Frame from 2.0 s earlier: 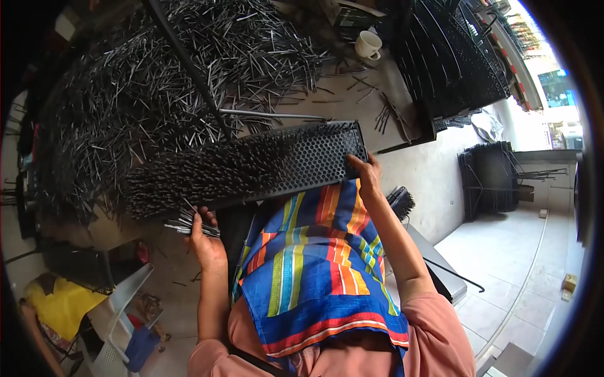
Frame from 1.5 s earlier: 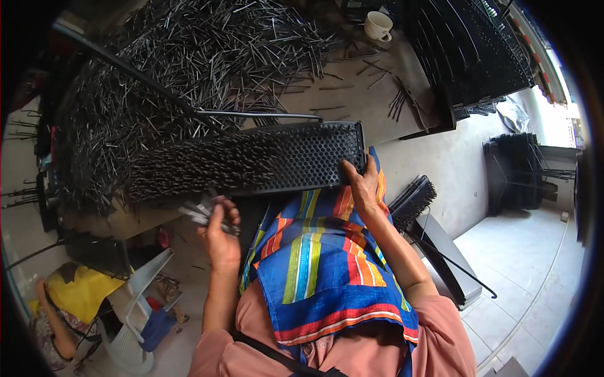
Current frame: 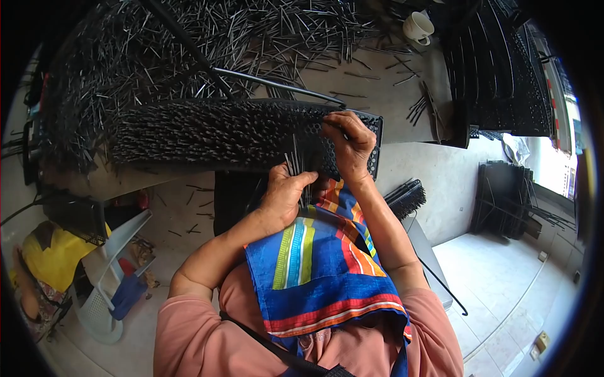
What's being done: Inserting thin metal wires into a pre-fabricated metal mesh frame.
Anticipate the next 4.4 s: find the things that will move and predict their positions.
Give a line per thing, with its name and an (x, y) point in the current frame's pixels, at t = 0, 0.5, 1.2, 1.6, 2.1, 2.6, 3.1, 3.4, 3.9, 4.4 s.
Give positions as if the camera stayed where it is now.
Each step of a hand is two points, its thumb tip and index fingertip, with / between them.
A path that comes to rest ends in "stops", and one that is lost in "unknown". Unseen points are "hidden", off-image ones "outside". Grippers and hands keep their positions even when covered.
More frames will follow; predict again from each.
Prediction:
bundle of thin dark metal wires: (298, 174) (296, 172) (296, 170) (303, 165) (301, 165) (302, 164) (304, 163) (306, 162) stops
left hand: (316, 173)/(319, 163) (315, 170)/(316, 160) (316, 166)/(317, 158) (323, 166)/(324, 158) (320, 168)/(322, 156) (323, 163)/(324, 156) (317, 168)/(322, 159) (323, 168)/(329, 162) stops
right hand: (324, 128)/(326, 119) (319, 123)/(321, 116) (321, 129)/(325, 121) (334, 150)/(333, 148) (342, 125)/(346, 119) (329, 142)/(333, 136) (356, 123)/(360, 120) (349, 126)/(353, 122) (342, 135)/(346, 130) (366, 126)/(371, 123)

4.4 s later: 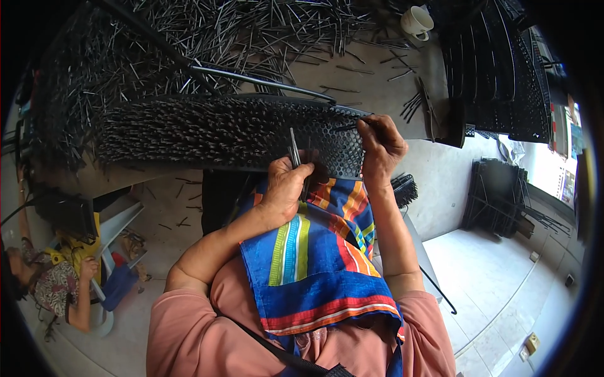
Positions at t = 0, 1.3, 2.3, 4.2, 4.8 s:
bundle of thin dark metal wires: (296, 158) (302, 160) (320, 158) (327, 166) (330, 177)
left hand: (310, 164)/(316, 158) (321, 163)/(326, 159) (323, 169)/(331, 166) (337, 172)/(344, 170) (333, 171)/(341, 164)
right hand: (357, 123)/(362, 121) (333, 148)/(336, 143) (366, 129)/(368, 123) (344, 154)/(344, 155) (393, 134)/(394, 132)

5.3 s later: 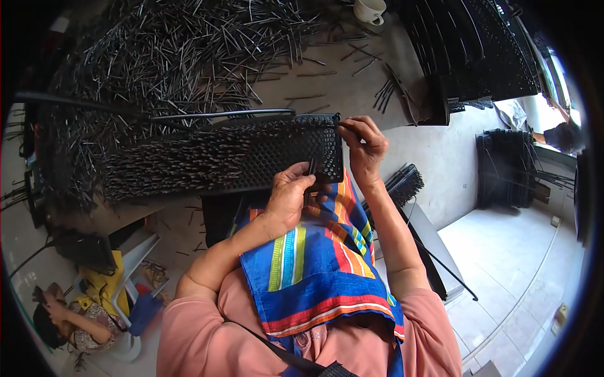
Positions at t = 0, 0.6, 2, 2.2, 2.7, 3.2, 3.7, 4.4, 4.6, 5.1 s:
left hand: (314, 178)/(322, 168) (313, 170)/(319, 165) (322, 167)/(328, 159) (311, 162)/(312, 154) (309, 163)/(312, 156) (309, 169)/(310, 160) (302, 158)/(302, 149) (293, 161)/(296, 153) stops
right hand: (342, 128)/(344, 124) (329, 125)/(329, 118) (330, 144)/(333, 138) (333, 125)/(336, 122) (319, 137)/(316, 128) (321, 153)/(325, 146) (315, 143)/(320, 139) (307, 153)/(313, 150) stops

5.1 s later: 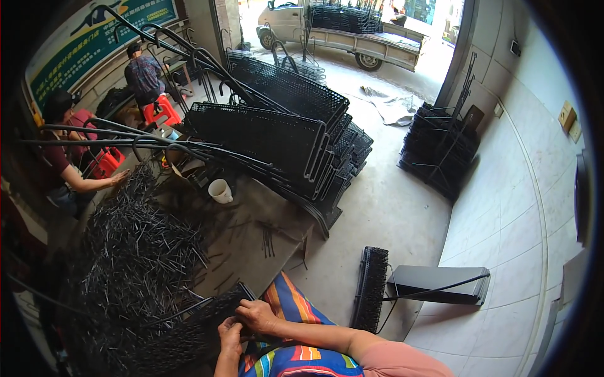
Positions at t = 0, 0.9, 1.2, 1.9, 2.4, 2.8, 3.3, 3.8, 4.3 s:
left hand: (241, 324)/(242, 319) (241, 323)/(241, 318) (247, 324)/(247, 320) (245, 322)/(247, 317) (197, 253)/(188, 230) (194, 275)/(177, 240) (189, 261)/(174, 234) (193, 260)/(176, 240) (194, 271)/(175, 243)
right hand: (239, 317)/(242, 314) (326, 193)/(333, 184) (270, 259)/(272, 244) (297, 241)/(302, 232) (263, 276)/(263, 271) (259, 264)/(257, 260) (254, 265)/(252, 260) stops

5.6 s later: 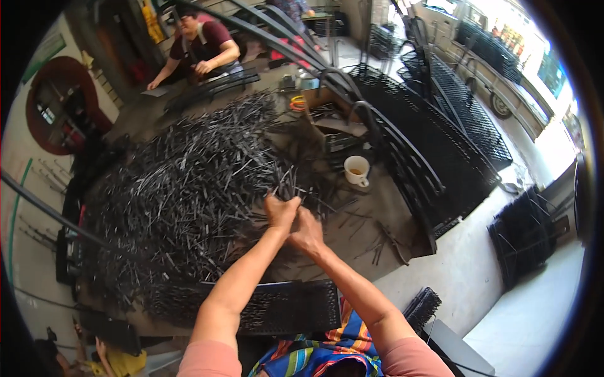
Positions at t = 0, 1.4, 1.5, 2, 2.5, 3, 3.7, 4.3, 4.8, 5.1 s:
thick bundle of thin dark metal wires: (285, 190) (286, 215) (289, 220) (300, 230) (299, 247) (295, 255) (289, 249) (301, 320) (300, 343) (292, 341)
left hand: (295, 198)/(289, 199) (288, 200)/(287, 203) (295, 207)/(293, 209) (311, 237)/(308, 229) (308, 256)/(307, 251) (306, 261)/(304, 255) (299, 249)/(299, 241) (313, 333)/(316, 321) (312, 348)/(314, 340) (304, 342)/(305, 333)
right hand: (285, 232)/(297, 207) (298, 207)/(289, 211) (311, 209)/(297, 214) (317, 204)/(301, 214) (321, 204)/(319, 200) (313, 209)/(318, 204) (338, 230)/(342, 227) (322, 320)/(322, 315) (312, 338)/(313, 335) (311, 326)/(311, 325)

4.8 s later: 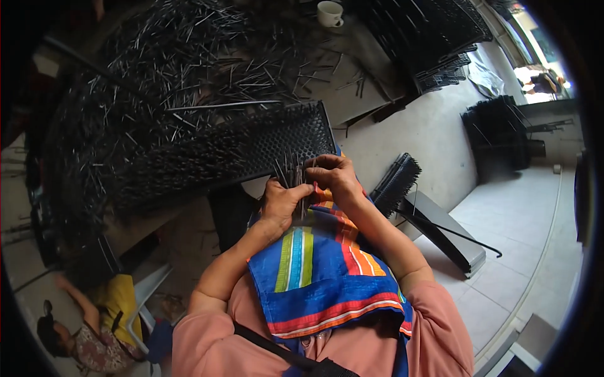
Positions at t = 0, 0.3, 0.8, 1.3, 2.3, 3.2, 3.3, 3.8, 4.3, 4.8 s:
thick bundle of thin dark metal wires: (294, 181) (285, 180) (276, 183) (275, 176) (285, 171) (288, 162) (288, 162) (288, 162) (290, 164) (291, 166)
left hand: (311, 185)/(311, 174) (300, 178)/(298, 166) (289, 183)/(289, 180) (293, 177)/(290, 168) (300, 175)/(298, 166) (301, 163)/(301, 159) (301, 164)/(301, 158) (303, 163)/(300, 149) (304, 165)/(304, 159) (303, 168)/(306, 164)
right hand: (307, 173)/(307, 171) (304, 157)/(303, 158) (331, 130)/(330, 131) (296, 143)/(296, 139) (322, 112)/(323, 108) (308, 113)/(307, 107) (308, 114)/(306, 108) (306, 140)/(307, 135) (335, 110)/(333, 104) (329, 117)/(327, 111)

